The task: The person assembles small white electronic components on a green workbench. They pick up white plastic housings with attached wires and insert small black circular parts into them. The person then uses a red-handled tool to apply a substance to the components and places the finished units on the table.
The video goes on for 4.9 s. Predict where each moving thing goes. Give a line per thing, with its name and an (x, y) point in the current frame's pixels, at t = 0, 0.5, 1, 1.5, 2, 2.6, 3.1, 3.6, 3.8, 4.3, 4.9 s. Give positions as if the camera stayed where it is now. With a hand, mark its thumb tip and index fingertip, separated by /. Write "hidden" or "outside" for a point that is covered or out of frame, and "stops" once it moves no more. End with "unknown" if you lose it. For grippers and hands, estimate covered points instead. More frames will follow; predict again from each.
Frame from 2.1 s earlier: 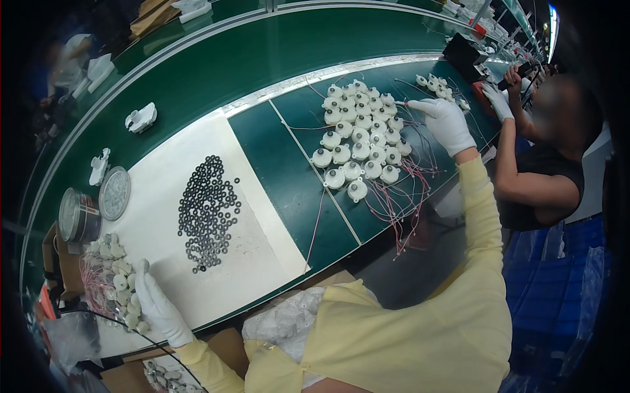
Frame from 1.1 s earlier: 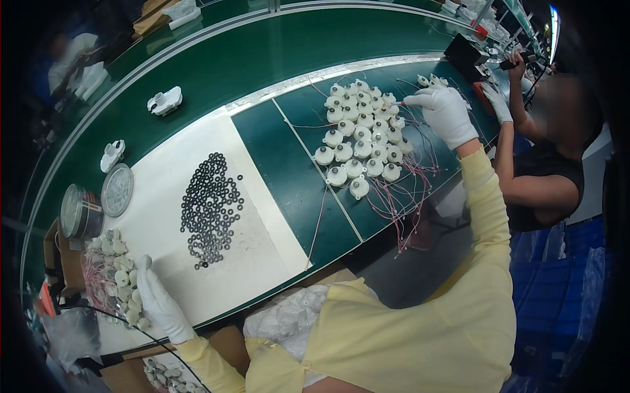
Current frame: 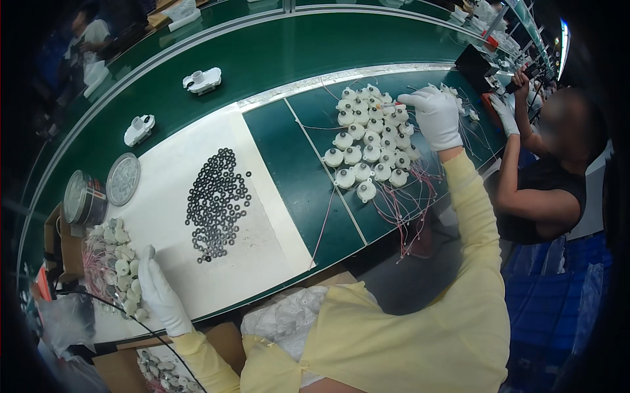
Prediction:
red-handled small brush: (396, 103) (393, 107) (396, 104) (396, 105) (384, 107) (387, 106) (386, 104) (365, 107) (366, 109) (368, 106) (400, 114)
right hand: (416, 102)/(404, 99) (408, 106)/(399, 103) (411, 105)/(403, 100) (410, 104)/(403, 103) (402, 110)/(390, 103) (402, 109)/(395, 102) (405, 103)/(394, 102) (382, 106)/(373, 101) (384, 110)/(374, 105) (384, 108)/(378, 102) (412, 117)/(405, 110)

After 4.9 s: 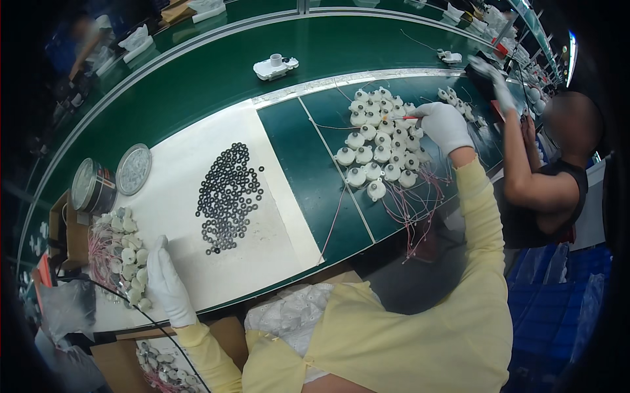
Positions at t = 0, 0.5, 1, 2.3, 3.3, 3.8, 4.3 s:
red-handled small brush: (409, 117) (411, 120) (421, 125) (420, 128) (422, 126) (429, 136) (433, 135)
right hand: (421, 120)/(414, 113) (426, 122)/(417, 116) (434, 125)/(426, 122) (435, 125)/(428, 125) (439, 124)/(430, 124) (446, 136)/(437, 135) (451, 134)/(441, 134)

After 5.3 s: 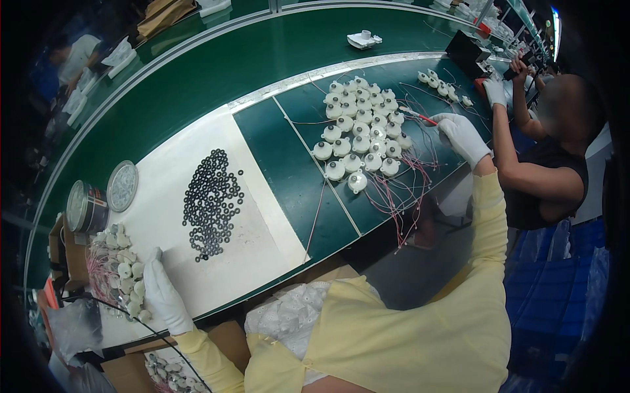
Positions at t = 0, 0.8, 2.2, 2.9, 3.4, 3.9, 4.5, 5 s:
red-handled small brush: (425, 119) (417, 119) (369, 116) (360, 113) (364, 107) (376, 107) (381, 123) (383, 121)
right hand: (439, 124)/(425, 125) (431, 122)/(422, 119) (390, 119)/(374, 110) (384, 112)/(368, 105) (386, 105)/(371, 99) (397, 106)/(382, 100) (404, 122)/(387, 115) (407, 121)/(390, 112)

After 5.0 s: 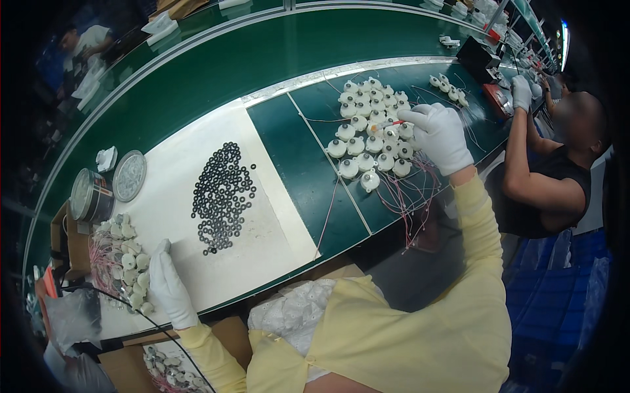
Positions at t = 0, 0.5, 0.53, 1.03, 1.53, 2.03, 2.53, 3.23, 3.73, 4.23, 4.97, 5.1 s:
red-handled small brush: (396, 123) (414, 124) (414, 125) (416, 131) (417, 132) (437, 136) (439, 141) (435, 146) (427, 148) (425, 147) (431, 146) (431, 145)
right hand: (419, 124)/(404, 114) (436, 126)/(420, 116) (436, 127)/(420, 117) (437, 130)/(422, 123) (438, 134)/(423, 126) (454, 139)/(442, 130) (456, 144)/(445, 136) (455, 150)/(441, 139) (447, 151)/(433, 141) (444, 148)/(429, 141) (449, 147)/(436, 140) (448, 145)/(436, 139)

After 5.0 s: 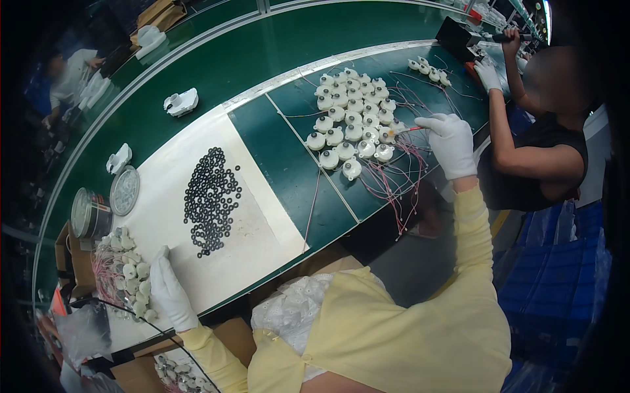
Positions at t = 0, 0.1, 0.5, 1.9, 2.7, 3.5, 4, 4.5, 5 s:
red-handled small brush: (414, 129) (414, 127) (410, 126) (408, 125) (396, 139) (396, 132) (397, 128) (394, 125) (377, 123)
right hand: (432, 127)/(419, 122) (431, 126)/(418, 121) (429, 125)/(416, 120) (424, 135)/(413, 123) (411, 144)/(402, 136) (412, 139)/(404, 129) (413, 136)/(404, 126) (413, 130)/(402, 121) (396, 125)/(384, 116)

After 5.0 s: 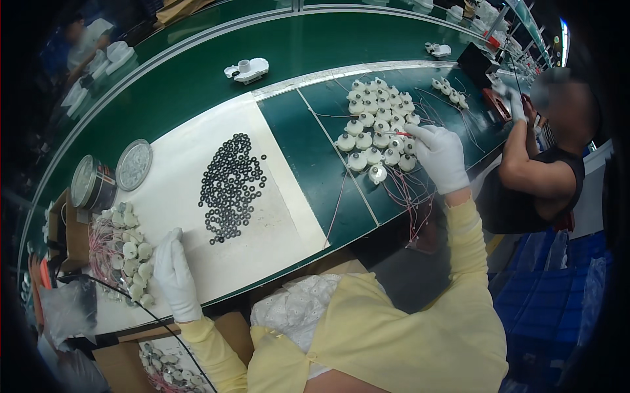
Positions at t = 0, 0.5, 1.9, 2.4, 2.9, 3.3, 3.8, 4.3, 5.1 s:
red-handled small brush: (402, 134) (398, 133) (396, 124) (402, 126) (405, 128) (419, 139) (420, 142) (386, 119) (378, 119)
right hand: (419, 138)/(409, 128) (417, 136)/(406, 126) (413, 119)/(404, 118) (421, 125)/(412, 121) (423, 125)/(414, 123) (441, 140)/(430, 132) (439, 144)/(429, 137) (408, 120)/(394, 112) (399, 120)/(386, 114)

